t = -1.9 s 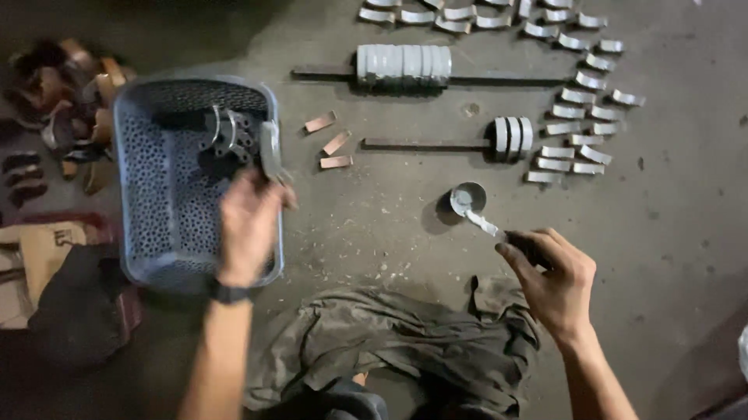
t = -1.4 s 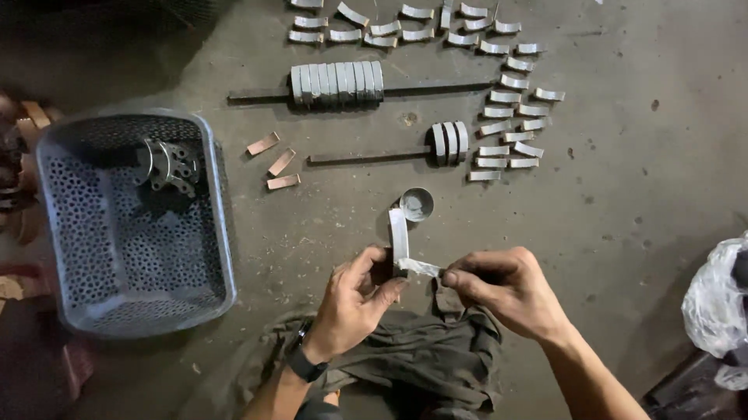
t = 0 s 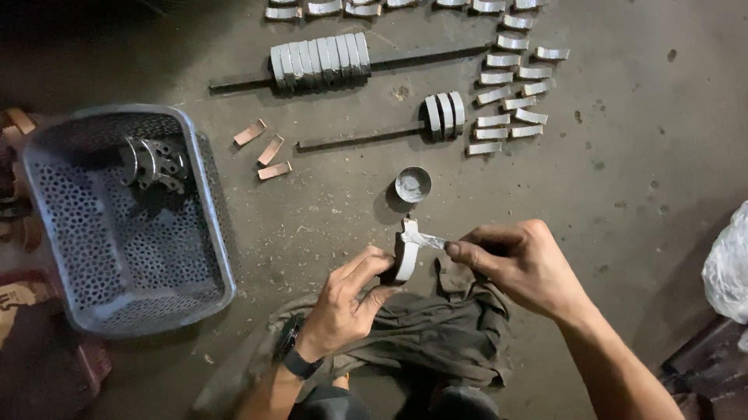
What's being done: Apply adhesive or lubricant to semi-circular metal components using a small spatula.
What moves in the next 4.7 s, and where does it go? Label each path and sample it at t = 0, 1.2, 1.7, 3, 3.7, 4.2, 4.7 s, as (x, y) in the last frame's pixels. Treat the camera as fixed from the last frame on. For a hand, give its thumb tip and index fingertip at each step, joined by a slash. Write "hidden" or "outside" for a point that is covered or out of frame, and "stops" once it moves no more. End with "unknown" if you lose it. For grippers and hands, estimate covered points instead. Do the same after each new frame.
small metal spatula: (435, 243) (458, 192) (453, 210) (402, 249) (408, 243) (400, 232) (400, 238)
small metal cup of adhesive: (413, 184) (413, 184) (413, 184) (388, 233) (379, 225) (338, 227) (342, 233)
semi-circular metal brake shoe: (407, 251) (424, 117) stops
left hand: (395, 289)/(391, 266) (400, 147)/(401, 138) (416, 219)/(385, 166) (354, 210)/(383, 194) (341, 205)/(382, 201) (348, 250)/(322, 207) (152, 192)/(134, 179)
right hand: (457, 249)/(453, 247) (469, 205)/(464, 207) (458, 223)/(466, 213) (419, 254)/(417, 251) (422, 254)/(428, 245) (411, 249)/(419, 240) (407, 250)/(416, 232)

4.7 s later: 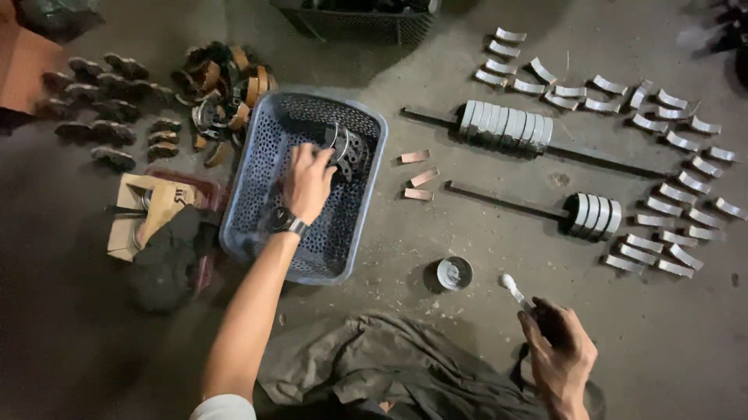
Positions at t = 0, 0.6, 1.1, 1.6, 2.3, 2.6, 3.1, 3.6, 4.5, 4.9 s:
small metal spatula: (521, 300) (557, 305) (550, 334) (562, 329) (563, 332) (562, 329) (559, 319) (594, 282) (593, 275) (549, 276)
semi-circular metal brake shoe: (327, 149) (441, 240) (539, 294) (530, 287) (546, 310) (550, 320) (547, 323) (539, 296) (580, 204) (580, 204)
left hand: (333, 169)/(329, 155) (428, 266)/(429, 261) (526, 340)/(519, 315) (518, 329)/(513, 309) (525, 350)/(513, 323) (520, 354)/(514, 327) (508, 358)/(505, 331) (511, 329)/(516, 312) (506, 220)/(504, 207) (331, 155)/(325, 138)
right hand: (525, 314)/(540, 302) (572, 322)/(560, 325) (576, 350)/(567, 351) (592, 356)/(587, 349) (586, 349)/(581, 344) (587, 346)/(580, 339) (582, 341)/(573, 342) (595, 308)/(602, 295) (592, 294)/(592, 284) (557, 295)/(566, 282)

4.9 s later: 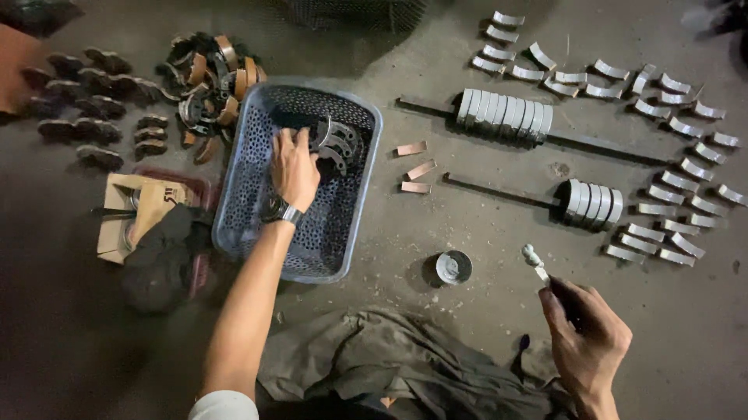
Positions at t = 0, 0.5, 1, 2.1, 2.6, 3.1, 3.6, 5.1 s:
small metal spatula: (541, 272) (563, 281) (548, 321) (570, 321) (568, 313) (672, 305) (583, 298) (558, 343)
semi-circular metal brake shoe: (321, 133) (388, 187) (544, 289) (548, 295) (548, 317) (528, 220) (557, 199) (557, 199)
semi-circular metal brake shoe: (332, 156) (332, 156) (332, 156) (332, 156) (332, 156) (332, 156) (332, 156) (538, 301)
left hand: (316, 151)/(309, 132) (382, 206)/(383, 208) (532, 335)/(528, 312) (526, 336)/(519, 309) (513, 342)/(515, 319) (515, 243)/(517, 236) (525, 217)/(527, 204) (521, 348)/(516, 321)
right hand: (549, 292)/(558, 279) (574, 297)/(588, 286) (575, 338)/(563, 339) (594, 342)/(591, 333) (592, 331)/(583, 329) (669, 327)/(644, 323) (590, 314)/(576, 312) (588, 363)/(577, 358)

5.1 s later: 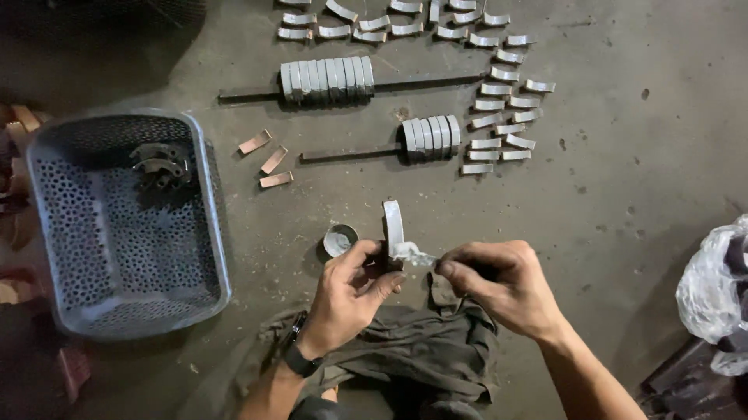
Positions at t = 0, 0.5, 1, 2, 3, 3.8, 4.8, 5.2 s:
small metal spatula: (425, 260) (438, 244) (433, 257) (501, 207) (414, 231) (411, 232) (434, 262) (429, 271)
semi-circular metal brake shoe: (394, 231) (395, 231) (408, 235) (384, 172) (403, 138) stops
semi-circular metal brake shoe: (159, 166) (159, 166) (159, 166) (159, 166) (152, 157) (212, 211) (392, 238) (403, 244)
left hand: (399, 278)/(389, 257) (400, 274)/(391, 258) (409, 282)/(393, 258) (383, 202)/(384, 195) (180, 171)/(176, 169) (220, 235)/(228, 228) (396, 281)/(388, 266) (403, 288)/(390, 267)
right hand: (451, 267)/(445, 266) (465, 258)/(462, 252) (455, 268)/(456, 261) (508, 226)/(495, 227) (426, 238)/(423, 247) (426, 242)/(434, 226) (464, 276)/(460, 266) (451, 282)/(451, 274)

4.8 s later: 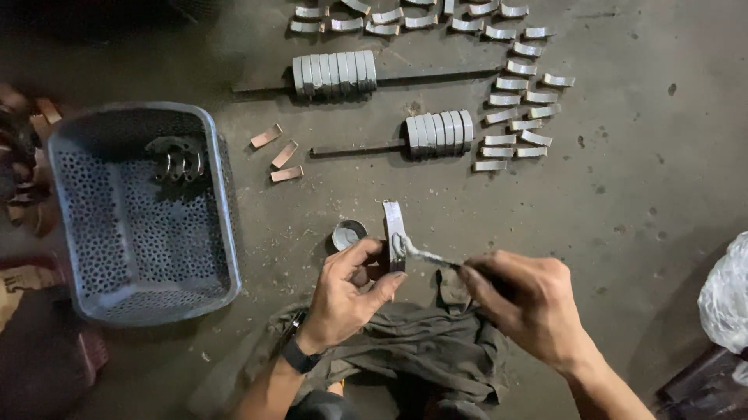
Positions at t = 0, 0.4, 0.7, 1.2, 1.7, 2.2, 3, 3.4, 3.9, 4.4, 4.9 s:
small metal spatula: (437, 259) (433, 268) (436, 257) (444, 248) (489, 219) (455, 223) (415, 252) (447, 244) (428, 269) (434, 281) (436, 267)
semi-circular metal brake shoe: (395, 234) (406, 241) (411, 249) (419, 262) (383, 149) (400, 142) stops
semi-circular metal brake shoe: (171, 144) (171, 144) (171, 144) (171, 144) (171, 144) (171, 144) (167, 152) (354, 230) (406, 251) (401, 246) (412, 260)
left hand: (399, 278)/(391, 263) (406, 285)/(393, 264) (405, 292)/(395, 267) (404, 302)/(399, 277) (383, 171)/(382, 158) (380, 163)/(380, 153) (181, 158)/(178, 160) (359, 270)/(354, 258) (409, 299)/(399, 283) (405, 291)/(395, 273) (409, 304)/(397, 281)
right hand: (468, 274)/(464, 264) (454, 279)/(455, 272) (458, 266)/(458, 262) (464, 256)/(462, 261) (497, 236)/(483, 242) (461, 234)/(451, 239) (428, 263)/(430, 253) (468, 254)/(470, 244) (446, 280)/(443, 279) (458, 293)/(456, 282) (461, 276)/(459, 270)

